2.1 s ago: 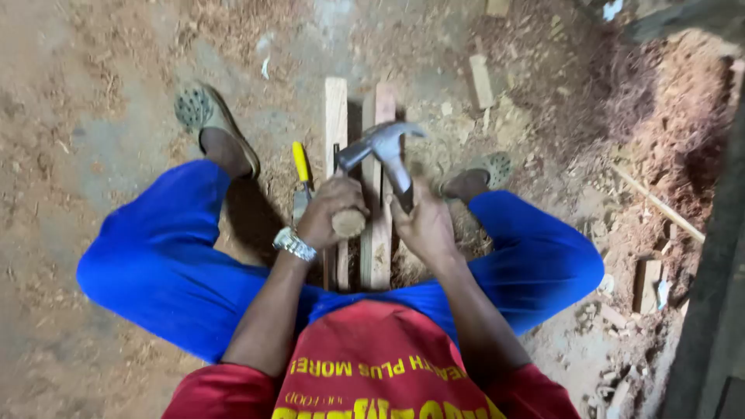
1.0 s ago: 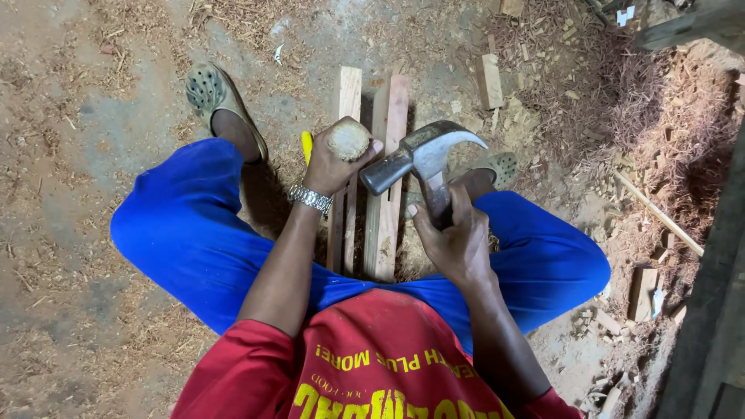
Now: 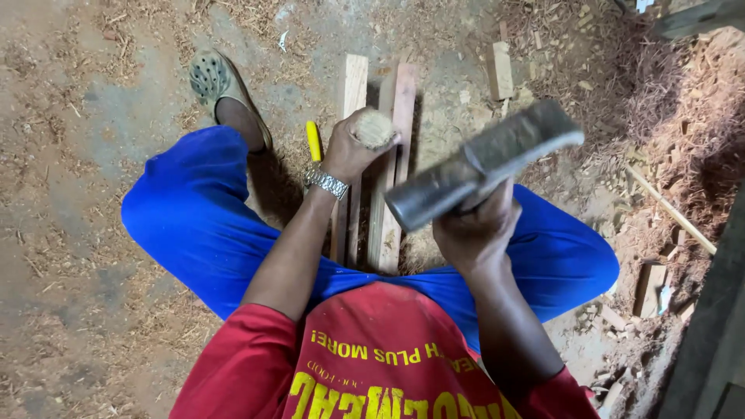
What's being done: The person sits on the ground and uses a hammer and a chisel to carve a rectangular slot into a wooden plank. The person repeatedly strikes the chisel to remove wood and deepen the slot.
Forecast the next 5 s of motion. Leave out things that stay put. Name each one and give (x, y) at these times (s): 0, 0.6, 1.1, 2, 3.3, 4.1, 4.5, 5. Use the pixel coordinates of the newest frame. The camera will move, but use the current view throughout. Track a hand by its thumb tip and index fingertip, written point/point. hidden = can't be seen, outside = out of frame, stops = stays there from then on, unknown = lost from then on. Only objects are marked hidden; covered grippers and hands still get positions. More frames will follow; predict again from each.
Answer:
claw hammer: (480, 175) (553, 197) (451, 162) (438, 163) (488, 192) (396, 166) (426, 175) (427, 181)
wide chisel with wooden handle: (371, 132) (370, 134) (372, 137) (361, 135) (367, 145) (352, 112) (345, 96) (349, 151)
left hand: (396, 142)/(376, 110) (393, 145)/(375, 112) (394, 150)/(385, 126) (387, 151)/(378, 126) (394, 156)/(379, 138) (390, 163)/(381, 128) (372, 101)/(359, 95) (379, 159)/(369, 149)
right hand: (433, 189)/(469, 167) (443, 177)/(458, 178) (425, 186)/(443, 177) (420, 196)/(444, 180) (415, 202)/(437, 179) (414, 214)/(427, 184) (421, 216)/(438, 197) (414, 218)/(435, 208)

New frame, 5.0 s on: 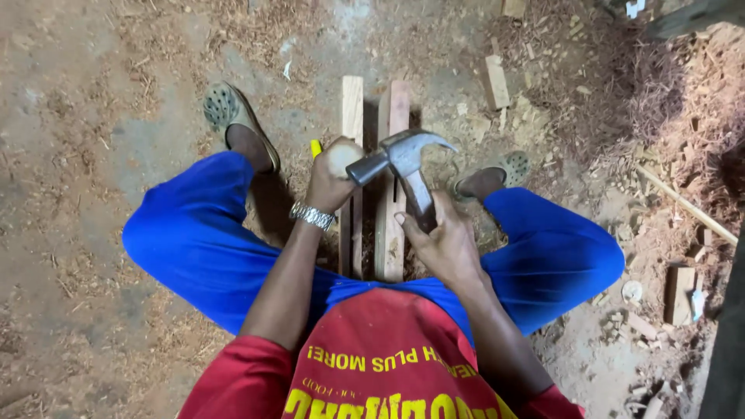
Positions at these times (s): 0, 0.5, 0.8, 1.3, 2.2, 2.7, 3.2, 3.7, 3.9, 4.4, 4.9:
claw hammer: (412, 180) (436, 165) (443, 176) (471, 171) (423, 177) (437, 176) (391, 186) (388, 187) (418, 172) (406, 188) (438, 206)
wide chisel with wooden handle: (342, 161) (362, 157) (371, 156) (364, 159) (353, 144) (359, 160) hidden hidden hidden (346, 112) (316, 167)
left hand: (371, 166)/(361, 157) (376, 150)/(381, 144) (392, 167)/(377, 139) (372, 163)/(374, 142) (380, 156)/(370, 145) (386, 174)/(379, 154) (386, 181)/(377, 152) (384, 189)/(374, 160) (386, 182)/(382, 170) (373, 122)/(344, 109) (348, 164)/(333, 161)
right hand: (403, 217)/(423, 206) (418, 212)/(448, 198) (419, 204)/(445, 180) (413, 197)/(451, 175) (416, 220)/(435, 205) (411, 214)/(441, 202) (404, 221)/(419, 193) (414, 231)/(423, 209) (415, 212)/(435, 195) (405, 228)/(419, 211) (419, 228)/(429, 215)

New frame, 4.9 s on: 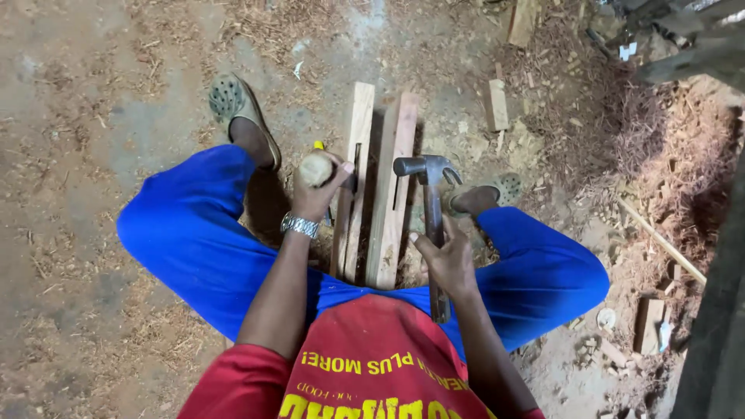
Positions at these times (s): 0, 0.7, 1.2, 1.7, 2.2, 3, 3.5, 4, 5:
claw hammer: (433, 215) (441, 199) (432, 191) (438, 201) (464, 182) (542, 269) (601, 316) (609, 340) (562, 262)
wide chisel with wooden handle: (317, 170) (341, 136) (356, 143) (363, 148) (369, 152) (338, 152) (281, 165) (292, 192) (296, 172)
narrow chisel with yellow handle: (319, 147) (319, 147) (319, 147) (319, 147) (319, 147) (319, 147) (319, 147) (319, 147) (342, 150)
left hand: (348, 170)/(333, 165) (369, 140)/(343, 123) (381, 151)/(350, 126) (390, 156)/(375, 139) (391, 159)/(379, 141) (367, 159)/(355, 148) (290, 147)/(277, 149) (302, 188)/(284, 172) (349, 151)/(348, 144)
right hand: (414, 235)/(424, 224) (424, 229)/(443, 214) (416, 227)/(439, 204) (414, 209)/(436, 175) (425, 202)/(474, 169) (513, 282)/(529, 279) (577, 312)/(588, 319) (581, 326)/(586, 339) (532, 272)/(549, 281)

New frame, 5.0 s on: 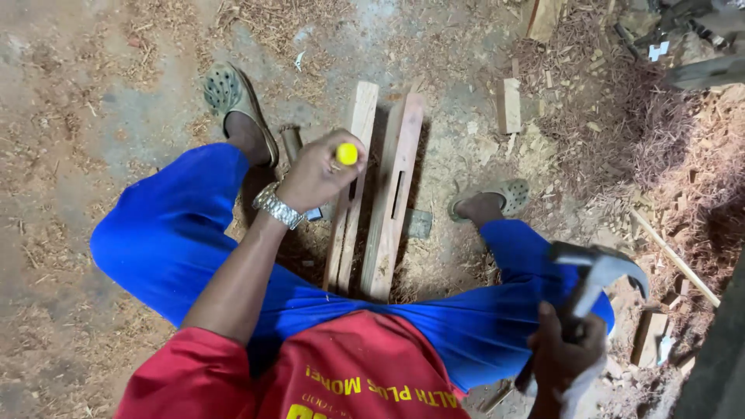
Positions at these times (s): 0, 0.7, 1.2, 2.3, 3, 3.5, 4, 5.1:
claw hammer: (580, 300) (394, 312) (375, 330) (366, 331) (386, 273) (372, 295) (376, 287) (373, 303)
narrow chisel with yellow handle: (347, 157) (346, 245) (338, 240) (346, 234) (353, 219) (350, 232) (354, 226) (348, 228)
left hand: (355, 159)/(355, 151) (335, 265)/(353, 258) (334, 257)/(352, 242) (341, 253)/(361, 237) (345, 249)/(363, 240) (346, 238)/(359, 236) (350, 238)/(363, 229) (343, 248)/(363, 233)
right hand: (545, 308)/(562, 318) (404, 317)/(425, 312) (382, 324)/(397, 311) (386, 330)/(393, 310) (401, 290)/(412, 275) (381, 307)/(386, 281) (385, 298)/(398, 279) (381, 319)/(387, 294)

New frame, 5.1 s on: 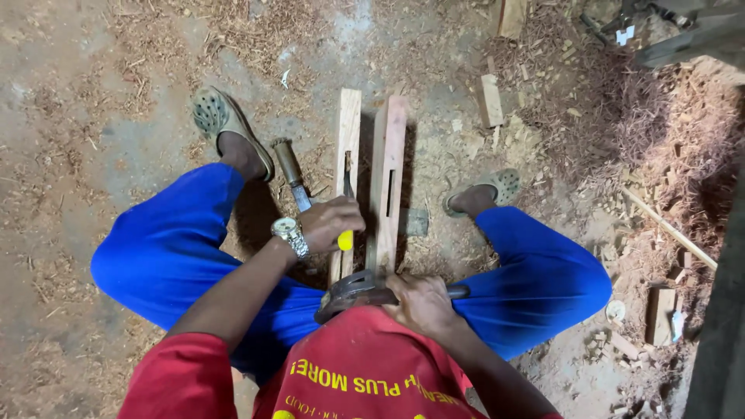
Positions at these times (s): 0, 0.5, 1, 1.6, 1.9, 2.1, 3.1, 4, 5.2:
claw hammer: (375, 293) (372, 293) (374, 288) (373, 314) (370, 271) (376, 287) (419, 210) (375, 109) (439, 134)
narrow chisel with yellow handle: (346, 225) (353, 215) (348, 234) (344, 231) (341, 228) (342, 228) (332, 131) (355, 114) (328, 124)
left hand: (342, 243)/(360, 227) (354, 250)/(366, 247) (346, 250)/(357, 245) (341, 243)/(356, 234) (340, 231)/(351, 230) (345, 230)/(352, 228) (364, 128)/(353, 123) (380, 110)/(369, 111) (359, 120)/(342, 135)
right hand: (383, 308)/(387, 283) (381, 301)/(394, 285) (384, 299)/(388, 280) (375, 289)/(391, 282) (386, 282)/(391, 267) (388, 285)/(387, 266) (416, 245)/(432, 230) (407, 144)/(408, 95) (429, 181)/(450, 134)

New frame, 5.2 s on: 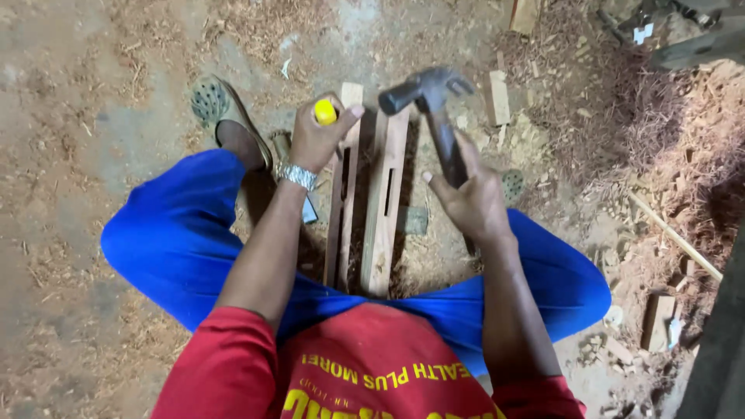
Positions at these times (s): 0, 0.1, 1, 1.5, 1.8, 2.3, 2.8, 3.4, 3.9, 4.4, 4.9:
claw hammer: (442, 130) (447, 125) (450, 84) (519, 49) (375, 132) (437, 178) (441, 166) (398, 133) (644, 141) (371, 126) (366, 158)
narrow chisel with yellow handle: (327, 116) (327, 120) (348, 120) (354, 114) (351, 117) (327, 136) (343, 131) (358, 134) (348, 128) (342, 122) (330, 188)
left hand: (359, 113)/(342, 128) (360, 111)/(342, 125) (376, 119)/(362, 127) (378, 121)/(372, 116) (375, 125)/(368, 126) (357, 125)/(346, 137) (374, 130)/(357, 137) (379, 134)/(365, 129) (366, 134)/(363, 110) (367, 135)/(361, 132) (356, 174)/(344, 178)
right hand: (431, 179)/(453, 131) (433, 172)/(464, 121) (416, 132)/(449, 93) (456, 78)/(517, 17) (397, 177)/(402, 129) (429, 211)/(451, 169) (420, 205)/(449, 201) (401, 175)/(408, 167) (532, 96)/(560, 81) (383, 184)/(397, 163) (381, 204)/(387, 185)

